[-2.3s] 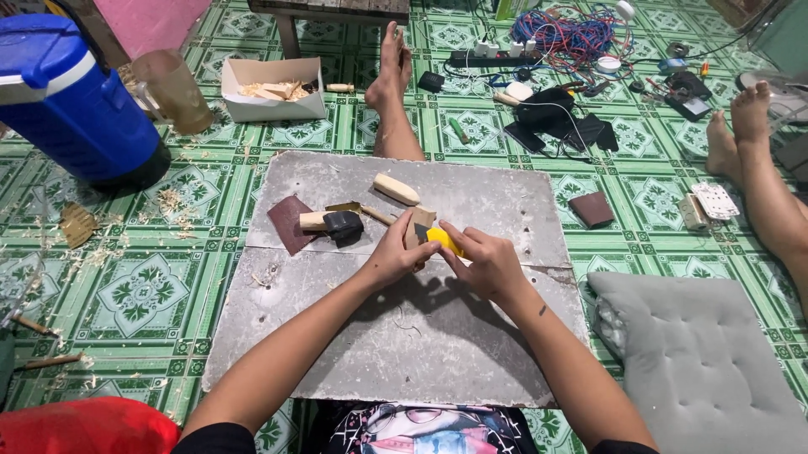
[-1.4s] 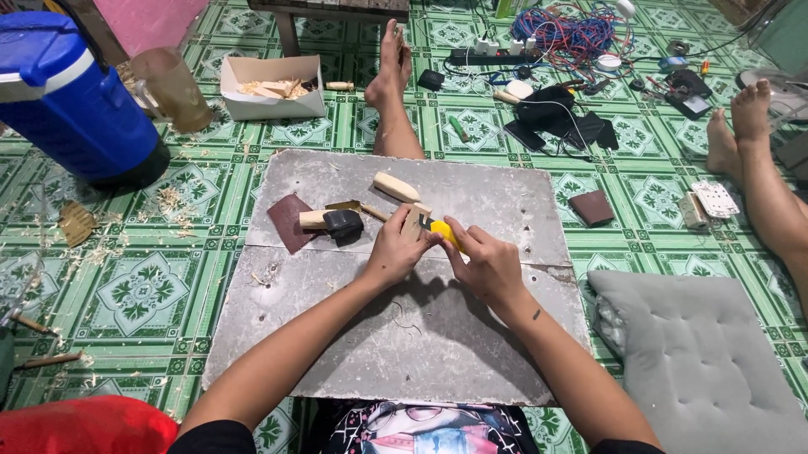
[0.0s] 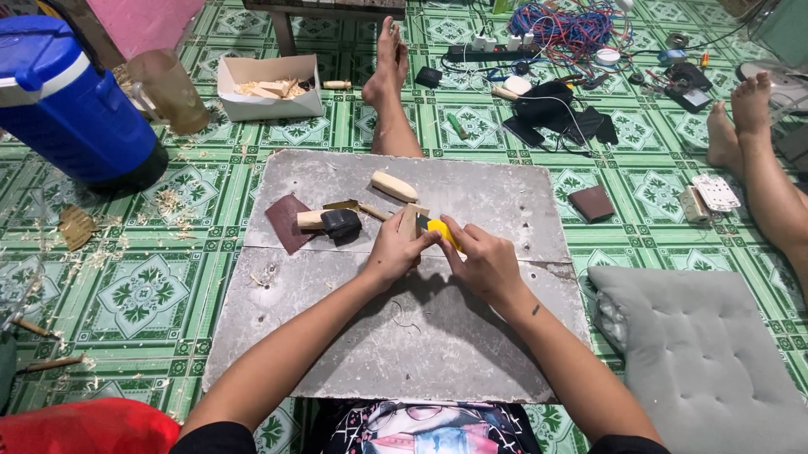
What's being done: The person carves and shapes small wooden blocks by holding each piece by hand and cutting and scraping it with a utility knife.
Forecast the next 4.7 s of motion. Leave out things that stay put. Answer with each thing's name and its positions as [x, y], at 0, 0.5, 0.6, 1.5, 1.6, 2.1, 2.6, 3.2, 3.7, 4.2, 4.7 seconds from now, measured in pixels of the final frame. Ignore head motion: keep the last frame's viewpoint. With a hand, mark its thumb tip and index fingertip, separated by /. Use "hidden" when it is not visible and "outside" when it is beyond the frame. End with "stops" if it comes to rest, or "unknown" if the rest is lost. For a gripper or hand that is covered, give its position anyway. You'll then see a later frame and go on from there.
left hand: [442, 231]/[422, 231] [443, 225]/[423, 227] [442, 229]/[424, 229] [443, 230]/[422, 233] [445, 230]/[423, 233] [444, 236]/[429, 228] [442, 227]/[422, 230] [441, 237]/[428, 232] [444, 228]/[429, 230] [438, 222]/[420, 226] [422, 218]/[421, 218]
right hand: [442, 240]/[441, 217] [446, 235]/[449, 211] [443, 238]/[444, 214] [446, 235]/[449, 211] [445, 236]/[446, 211] [443, 244]/[441, 218] [447, 236]/[448, 211] [441, 244]/[441, 218] [443, 240]/[443, 216] [445, 232]/[453, 207] [444, 233]/[450, 205]

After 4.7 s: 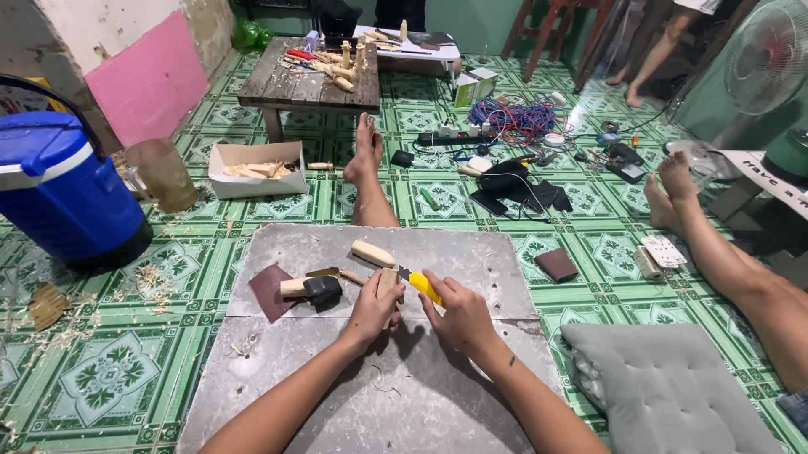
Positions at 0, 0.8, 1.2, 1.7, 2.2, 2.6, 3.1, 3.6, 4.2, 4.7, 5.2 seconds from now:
yellow utility knife: [422, 284] [420, 284] [417, 289] [411, 298] stops
left hand: [400, 284]/[398, 284] [403, 303]/[398, 268] [400, 309]/[393, 259] [414, 309]/[397, 258] [414, 307]/[396, 258] [416, 304]/[397, 256] [417, 299]/[398, 257] [418, 297]/[398, 258] [420, 297]/[399, 257] [411, 299]/[399, 260] [412, 304]/[402, 274]
right hand: [420, 296]/[424, 271] [424, 298]/[421, 270] [422, 301]/[416, 276] [419, 312]/[411, 285] [419, 311]/[412, 282] [418, 310]/[412, 282] [420, 308]/[415, 282] [419, 305]/[415, 278] [420, 303]/[418, 276] [422, 306]/[418, 280] [421, 310]/[414, 286]

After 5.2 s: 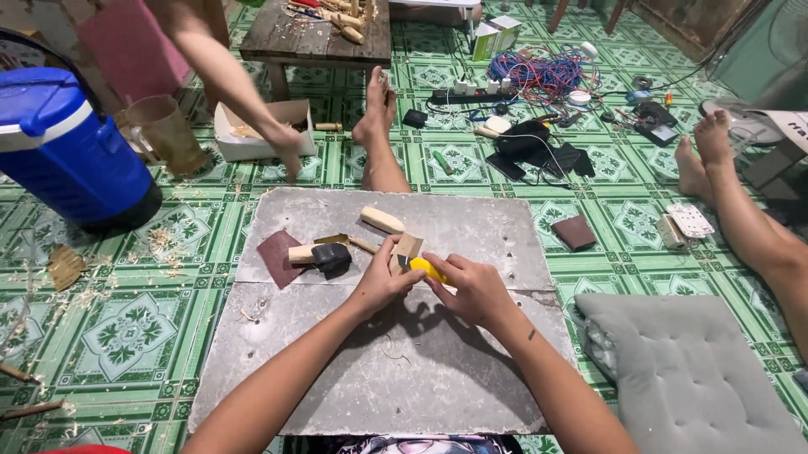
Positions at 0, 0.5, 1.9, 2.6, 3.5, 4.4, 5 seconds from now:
yellow utility knife: [424, 267] [425, 266] [471, 245] [496, 241] [474, 250] [456, 250] [456, 252]
rectangular wooden block: [405, 251] [404, 252] [418, 274] [422, 284] [429, 291] stops
left hand: [422, 274]/[411, 242] [425, 272]/[416, 236] [415, 290]/[416, 265] [410, 294]/[413, 269] [412, 298]/[421, 263] stops
right hand: [430, 280]/[424, 255] [431, 279]/[424, 251] [473, 246]/[462, 232] [499, 235]/[479, 221] [458, 229]/[467, 265] [476, 228]/[441, 250] [460, 229]/[463, 215]

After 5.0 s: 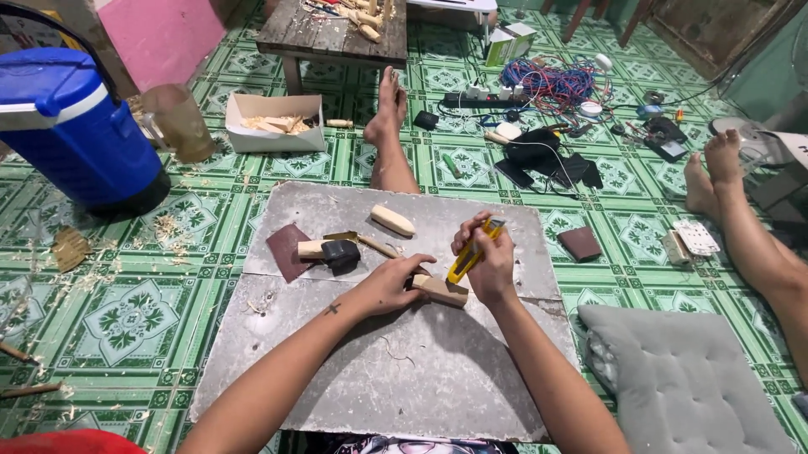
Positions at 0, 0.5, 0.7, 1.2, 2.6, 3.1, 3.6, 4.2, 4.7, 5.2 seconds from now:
yellow utility knife: [471, 253] [466, 258] [469, 259] [472, 265] [488, 253] [491, 268] stops
rounded carved wooden piece: [393, 221] [393, 221] [393, 221] [393, 221] [400, 216] [439, 184] [478, 191] [484, 217] stops
left hand: [421, 296]/[430, 262] [419, 297]/[431, 261] [419, 296]/[431, 261] [418, 295]/[431, 261] [379, 217]/[387, 207] [431, 190]/[445, 169] [482, 216]/[481, 195] [469, 217]/[472, 186] [460, 225]/[457, 200] [438, 260]/[443, 246]
right hand: [475, 230]/[479, 217] [468, 242]/[464, 236] [475, 241]/[467, 240] [474, 239]/[482, 275] [485, 261]/[480, 242] [463, 262]/[458, 236] [486, 228]/[484, 204] [506, 220]/[482, 220] [476, 236]/[492, 211] [485, 232]/[494, 212]

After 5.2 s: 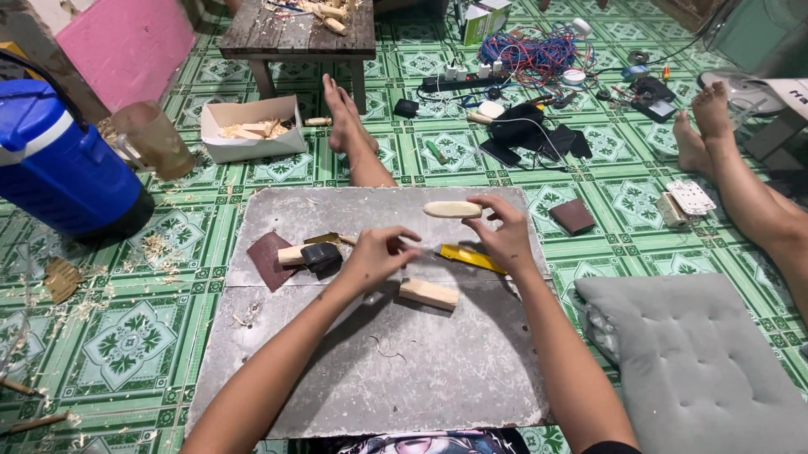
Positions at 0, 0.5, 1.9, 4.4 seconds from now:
rounded carved wooden piece: [452, 209] [465, 215] [459, 222] [410, 205]
left hand: [417, 254]/[420, 239] [423, 303]/[426, 280] [411, 302]/[419, 281] unknown
right hand: [461, 219]/[467, 198] [477, 222]/[481, 203] [488, 221]/[464, 198] [447, 236]/[444, 213]

